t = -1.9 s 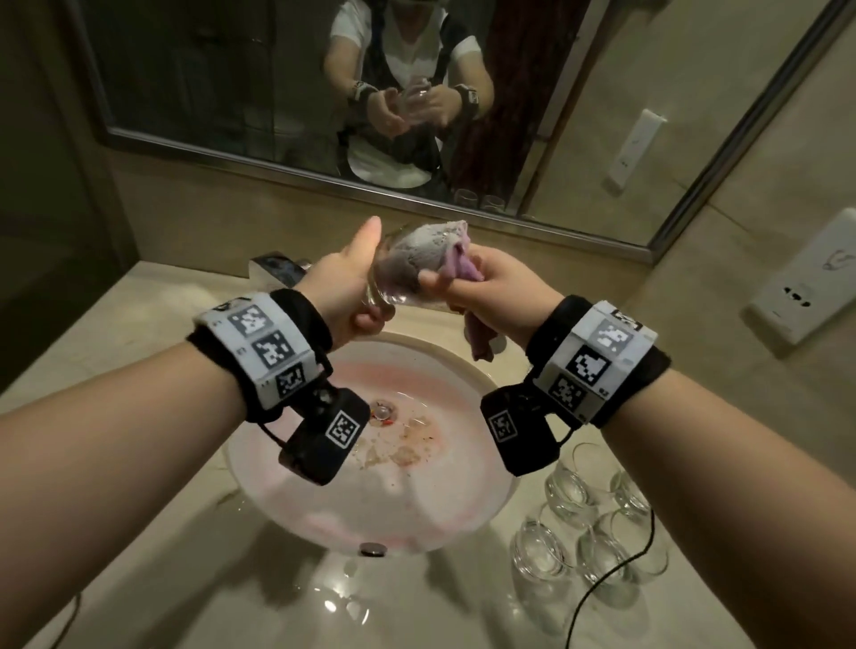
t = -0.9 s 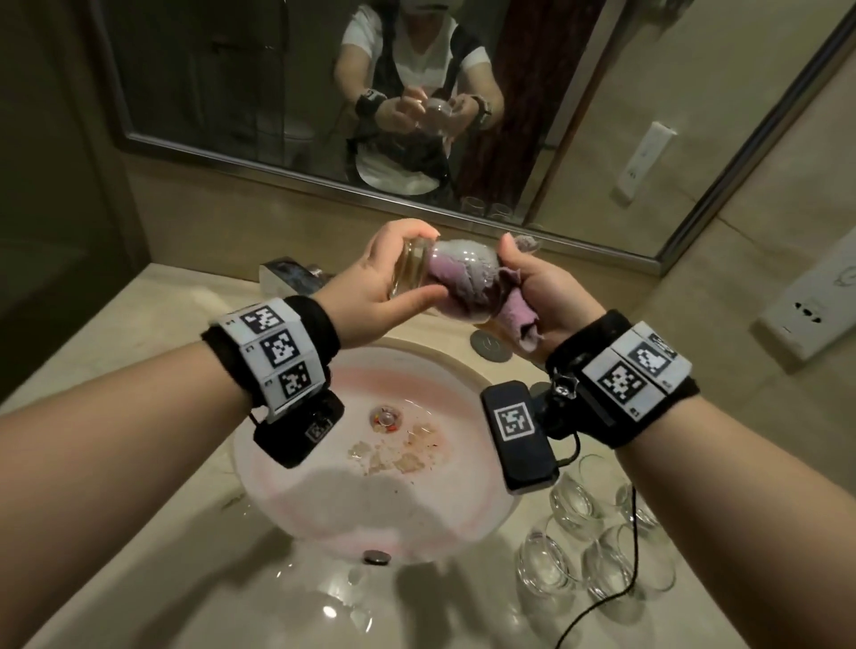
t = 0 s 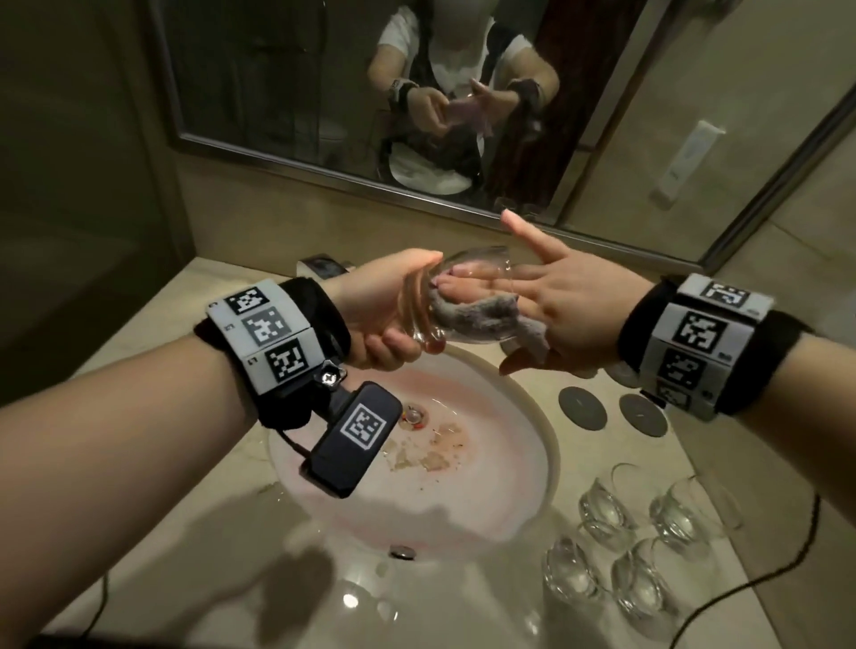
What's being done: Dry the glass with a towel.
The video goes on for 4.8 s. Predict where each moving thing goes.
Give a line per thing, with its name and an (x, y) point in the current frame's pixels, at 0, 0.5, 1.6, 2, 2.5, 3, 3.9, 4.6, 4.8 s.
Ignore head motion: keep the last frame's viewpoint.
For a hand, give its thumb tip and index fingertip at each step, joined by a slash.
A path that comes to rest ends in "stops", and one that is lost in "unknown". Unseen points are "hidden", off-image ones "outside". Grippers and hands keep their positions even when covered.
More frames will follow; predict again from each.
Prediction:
purple and gray towel: (484, 318) (484, 261) (459, 265) (482, 251) (519, 231) (457, 272) (431, 219) (478, 284) (491, 275)
clear drinking glass: (461, 296) (458, 257) (472, 278) (463, 245) (434, 225) (444, 266) (419, 255) (462, 230) (454, 242)
left hand: (462, 259)/(463, 333) (438, 194)/(444, 260) (464, 257)/(461, 315) (433, 198)/(453, 263) (393, 178)/(401, 194) (419, 207)/(432, 274) (409, 205)/(416, 231) (429, 185)/(417, 207) (469, 240)/(415, 230)
right hand: (490, 355)/(449, 286) (485, 246)/(457, 265) (510, 287)/(450, 305) (495, 269)/(474, 289) (530, 227)/(497, 207) (483, 287)/(432, 272) (415, 277)/(417, 218) (480, 233)/(437, 254) (497, 218)/(443, 235)

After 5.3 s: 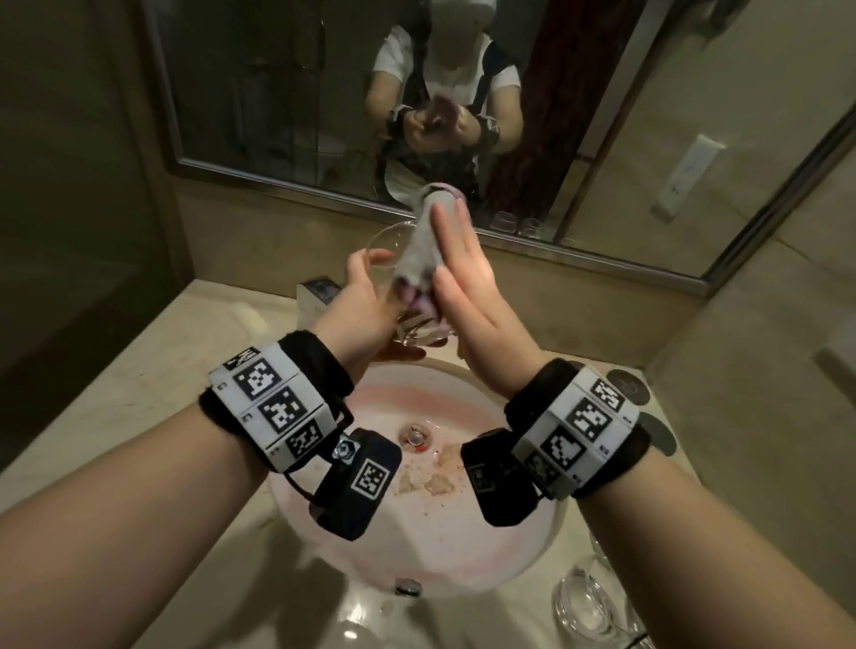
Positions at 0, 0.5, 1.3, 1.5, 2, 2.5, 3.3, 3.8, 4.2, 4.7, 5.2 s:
purple and gray towel: (424, 254) (471, 301) (475, 342) (477, 345) (503, 413) (447, 287) (605, 412) outside outside outside outside
clear drinking glass: (404, 281) (431, 293) (438, 330) (441, 326) (472, 332) (412, 332) (473, 445) (729, 632) outside outside outside
left hand: (431, 270)/(396, 251) (472, 310)/(417, 235) (464, 377)/(433, 275) (465, 374)/(433, 279) (483, 384)/(477, 278) (446, 373)/(415, 258) (494, 485)/(489, 367) outside/(737, 539) outside outside/(797, 622) outside/(783, 605)
right hand: (433, 257)/(438, 200) (474, 271)/(422, 276) (479, 347)/(474, 309) (486, 329)/(477, 297) (484, 331)/(444, 356) (440, 343)/(463, 268) (658, 425)/(621, 386) outside outside outside outside

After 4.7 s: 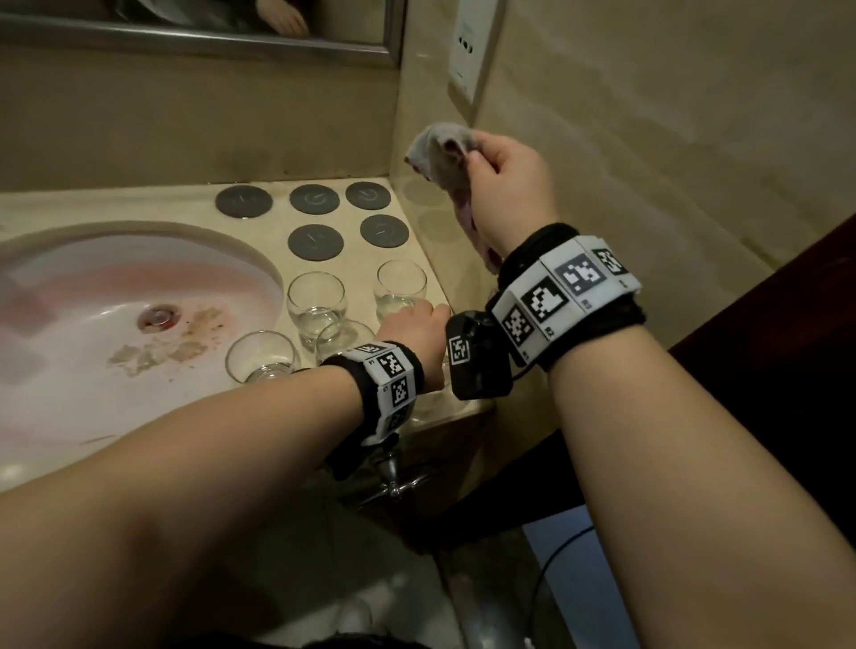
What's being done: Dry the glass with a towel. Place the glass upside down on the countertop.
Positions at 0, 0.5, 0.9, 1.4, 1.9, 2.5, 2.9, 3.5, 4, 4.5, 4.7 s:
purple and gray towel: (448, 171) (453, 191) (424, 182) (222, 132) (130, 389) (208, 448) stops
clear drinking glass: (262, 361) (262, 361) (262, 361) (262, 361) (262, 361) (262, 361) (265, 372) (197, 304) (69, 198) (191, 135) (212, 149)
left hand: (444, 355)/(441, 327) (448, 368)/(446, 322) (459, 343)/(455, 309) (213, 288)/(214, 274) outside/(13, 363) (114, 371)/(130, 358) (259, 389)/(266, 361) (187, 306)/(172, 320) (19, 212)/(54, 233) (76, 181)/(74, 185) (116, 183)/(114, 185)
right hand: (464, 155)/(443, 136) (474, 173)/(457, 156) (445, 161)/(423, 142) (221, 111)/(194, 81) (134, 407)/(104, 389) (164, 409)/(166, 436) (306, 333)/(289, 359) (265, 287)/(262, 286) (44, 185)/(98, 149) (173, 134)/(187, 90) (196, 150)/(206, 112)

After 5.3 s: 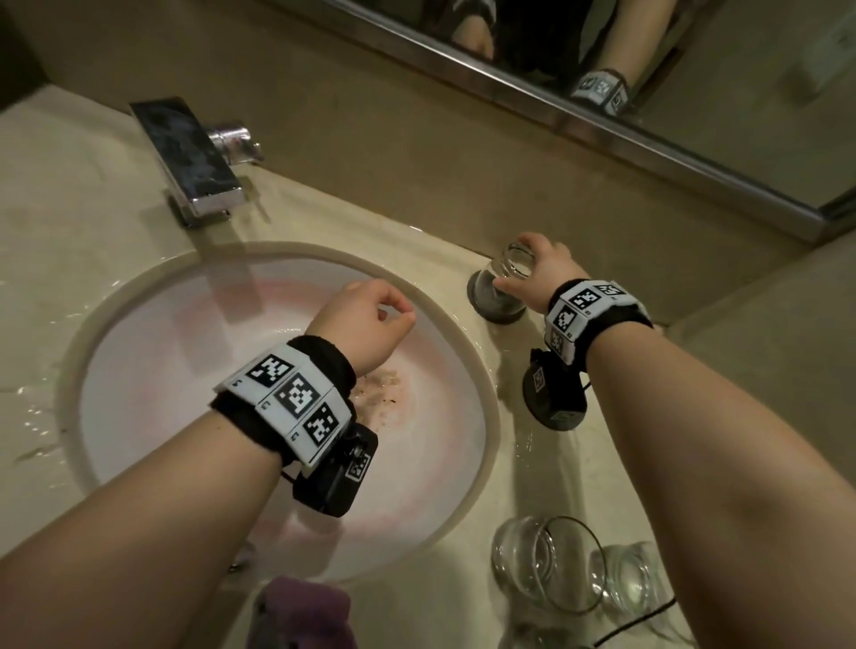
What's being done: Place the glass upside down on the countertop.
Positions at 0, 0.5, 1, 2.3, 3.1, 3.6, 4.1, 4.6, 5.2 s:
clear drinking glass: (548, 562) (548, 562) (538, 544) (621, 306) (583, 312) (589, 313) stops
clear drinking glass: (546, 638) (546, 638) (546, 638) (546, 638) (546, 638) (546, 638) (546, 638) outside (582, 381)
left hand: (413, 308)/(412, 309) (527, 502)/(551, 477) (537, 564)/(520, 538) (516, 337)/(526, 345) (522, 352)/(531, 359) (533, 368)/(540, 376) (573, 565)/(603, 586) outside (575, 378)/(573, 402)
right hand: (495, 279)/(522, 233) (554, 314)/(588, 264) (590, 402)/(613, 351) (618, 317)/(639, 260) (584, 318)/(600, 272) (591, 315)/(627, 270) (653, 352)/(677, 306) (664, 438)/(677, 391) (657, 373)/(652, 344)

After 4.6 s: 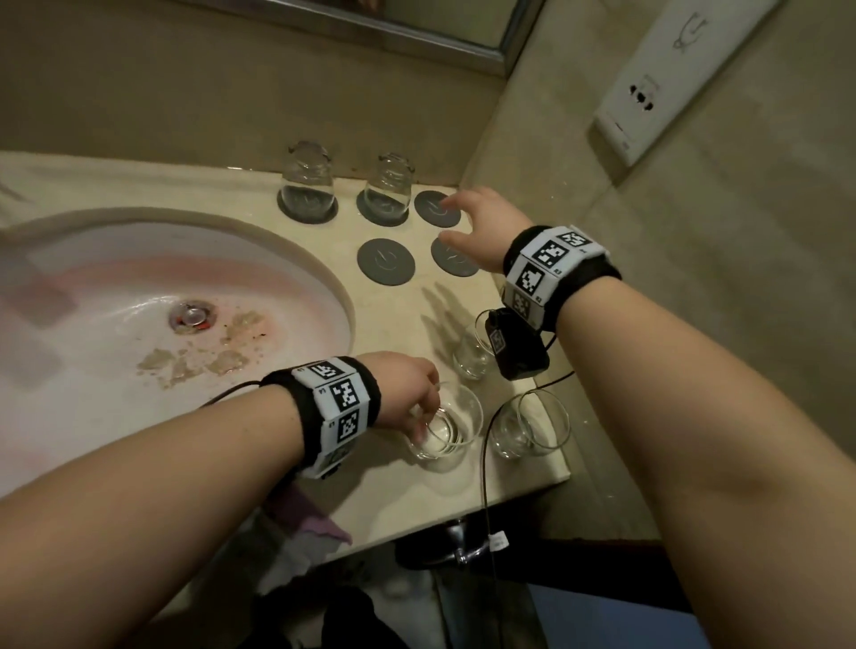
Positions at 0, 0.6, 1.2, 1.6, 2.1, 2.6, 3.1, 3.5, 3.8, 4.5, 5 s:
clear drinking glass: (444, 423) (370, 214) (464, 165) (453, 179) (440, 192) (442, 190) stops
clear drinking glass: (479, 348) (479, 348) (479, 348) (479, 348) (479, 348) (479, 348) (489, 344) (465, 327) (416, 246) (391, 198) (386, 245)
left hand: (425, 435)/(427, 419) (356, 206)/(364, 225) (408, 220)/(399, 225) (410, 236)/(400, 243) (394, 241)/(386, 249) (427, 270)/(425, 265) (477, 355)/(492, 338) (466, 341)/(455, 332) (411, 242)/(401, 252) (358, 234)/(329, 212) (349, 243)/(338, 235)
right hand: (440, 231)/(442, 201) (403, 177)/(408, 170) (447, 166)/(475, 125) (444, 179)/(465, 140) (430, 191)/(447, 156) (440, 189)/(459, 153) (440, 184)/(453, 149) (448, 160)/(456, 127) (408, 171)/(412, 149) (391, 206)/(383, 163) (389, 246)/(379, 212)

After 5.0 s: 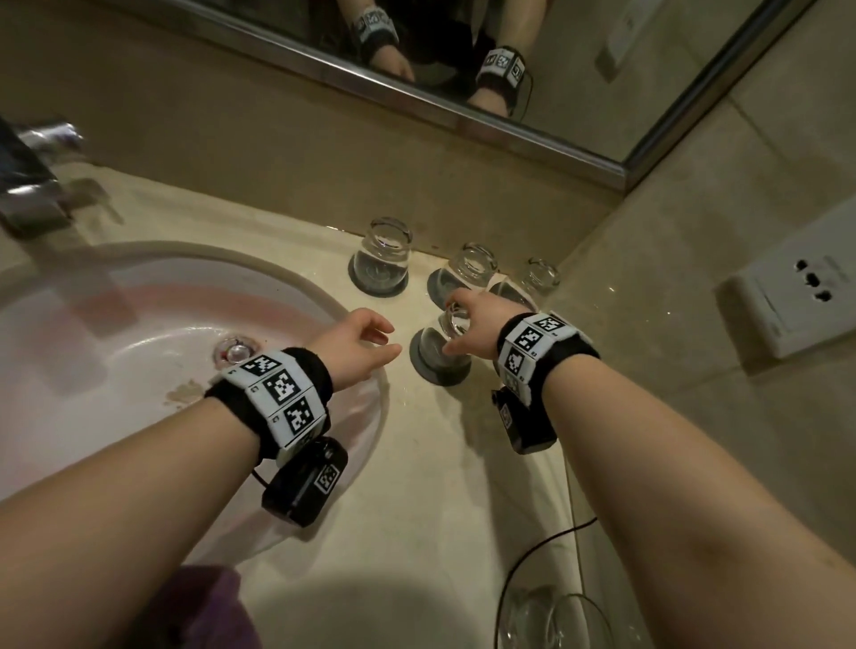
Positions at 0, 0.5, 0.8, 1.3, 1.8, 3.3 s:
clear drinking glass: (558, 622) (558, 622) (558, 622) (559, 625) (556, 579) (527, 344)
left hand: (399, 342)/(392, 327) (395, 349)/(391, 340) (427, 377)/(430, 375) outside/(589, 640) (559, 638)/(544, 605) (477, 299)/(480, 298)
right hand: (444, 347)/(445, 305) (442, 352)/(445, 309) (445, 315)/(466, 282) (548, 340)/(549, 327) (580, 328)/(577, 322) (534, 341)/(544, 293)

